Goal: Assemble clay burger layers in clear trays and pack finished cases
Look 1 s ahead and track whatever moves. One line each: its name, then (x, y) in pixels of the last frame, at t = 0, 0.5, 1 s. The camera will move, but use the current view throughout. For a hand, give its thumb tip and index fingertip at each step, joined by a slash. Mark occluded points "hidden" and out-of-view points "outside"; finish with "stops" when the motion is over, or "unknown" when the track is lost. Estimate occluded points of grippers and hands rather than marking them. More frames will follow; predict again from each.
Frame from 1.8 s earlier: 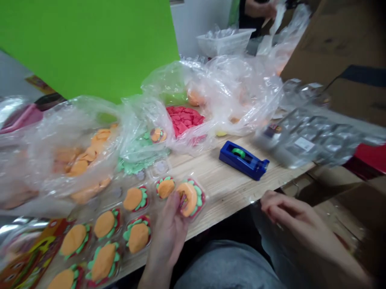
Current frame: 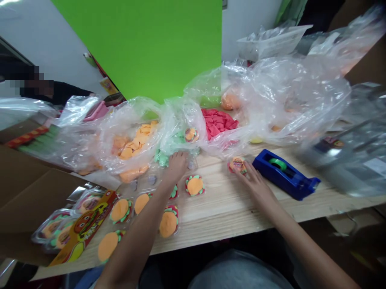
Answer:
clay burger in clear case: (195, 185) (202, 193) (210, 199)
left hand: (188, 160)/(189, 155) (194, 175)/(194, 165) (214, 223)/(213, 197)
right hand: (248, 184)/(234, 171) (208, 202)/(209, 190) (235, 198)/(215, 186)

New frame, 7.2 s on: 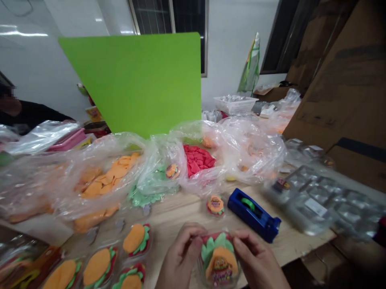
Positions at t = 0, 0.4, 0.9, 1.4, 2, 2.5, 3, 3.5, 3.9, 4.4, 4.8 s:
clay burger in clear case: (220, 261) (207, 246) (199, 240) (185, 226) (181, 234) (201, 227) (203, 229) (202, 232) (201, 229) (200, 234) (200, 243)
blue tape dispenser: (253, 214) (253, 214) (253, 213) (251, 216) (263, 220) (264, 223) stops
left hand: (204, 239)/(209, 241) (189, 215)/(198, 216) (185, 212)/(201, 210) (175, 213)/(187, 208) (169, 225)/(180, 213) (188, 212)/(201, 209) (186, 216)/(191, 203) (193, 217)/(210, 219) (196, 216)/(206, 217) (193, 218)/(208, 222) (197, 230)/(206, 229)
right hand: (235, 243)/(228, 244) (240, 221)/(230, 209) (267, 219)/(271, 227) (275, 233)/(279, 243) (297, 240)/(299, 249) outside (218, 249)/(226, 273) (203, 255)/(215, 269) (206, 244)/(220, 259) (213, 249)/(217, 238) (209, 269)/(207, 273)

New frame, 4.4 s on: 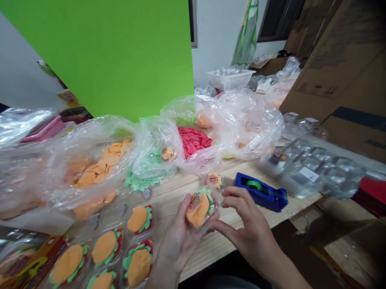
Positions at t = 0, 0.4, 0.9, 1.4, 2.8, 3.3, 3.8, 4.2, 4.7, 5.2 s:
clay burger in clear case: (201, 209) (198, 217) (184, 213) (187, 182) stops
clay burger in clear case: (139, 265) (139, 265) (139, 265) (139, 265) (198, 246) (200, 260) (196, 261) (191, 250) (186, 248) (180, 240)
left hand: (193, 195)/(208, 197) (198, 206)/(207, 203) (177, 212)/(179, 204) (138, 189)/(141, 182) (207, 278)/(185, 225) outside/(184, 233) (192, 280)/(177, 228) (185, 270)/(172, 227) (172, 264)/(165, 233) (157, 254)/(155, 223)
right hand: (215, 221)/(219, 211) (212, 239)/(211, 242) (194, 226)/(188, 225) (165, 233)/(161, 236) (211, 225)/(208, 211) (223, 234)/(222, 203) (232, 252)/(215, 236) outside/(210, 227) outside/(197, 234) (201, 270)/(189, 242)

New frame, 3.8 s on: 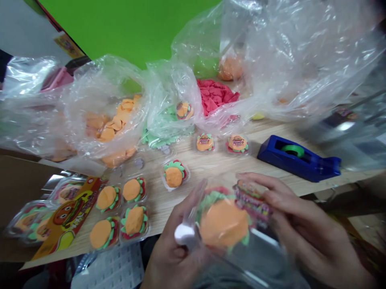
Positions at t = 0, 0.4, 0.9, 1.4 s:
clay burger in clear case: (223, 221) (219, 210) (212, 205) (206, 197)
left hand: (221, 240)/(199, 186) (212, 228)/(194, 185) (196, 219)/(185, 188) (179, 208)/(173, 178)
right hand: (271, 219)/(262, 205) outside/(248, 192) (231, 247)/(226, 196) (227, 227)/(217, 203)

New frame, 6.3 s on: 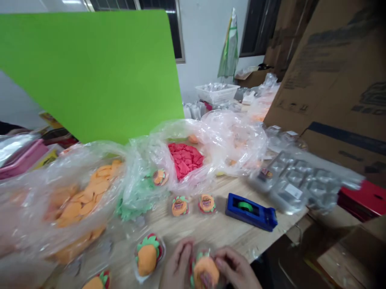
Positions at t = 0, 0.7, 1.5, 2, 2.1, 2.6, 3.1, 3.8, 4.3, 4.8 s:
clay burger in clear case: (206, 271) (182, 236) (185, 237) (187, 226) (186, 228) (191, 222) (192, 225) (203, 251) (194, 238) (193, 236)
blue tape dispenser: (250, 212) (249, 211) (245, 194) (240, 197) stops
left hand: (192, 244)/(194, 243) (175, 235)/(171, 223) (179, 238)/(174, 229) (180, 229)/(178, 219) (179, 227)/(179, 217) (180, 226)/(177, 205) (182, 224)/(188, 212) (188, 244)/(204, 240) (183, 235)/(184, 228) (137, 228)/(133, 217)
right hand: (216, 259)/(215, 265) (263, 219)/(259, 205) (257, 205)/(252, 208) (257, 214)/(260, 221) (259, 221)/(262, 228) (208, 247)/(221, 264) (205, 246)/(205, 257) (212, 261)/(213, 238) (219, 249)/(212, 247) (216, 252)/(210, 243)

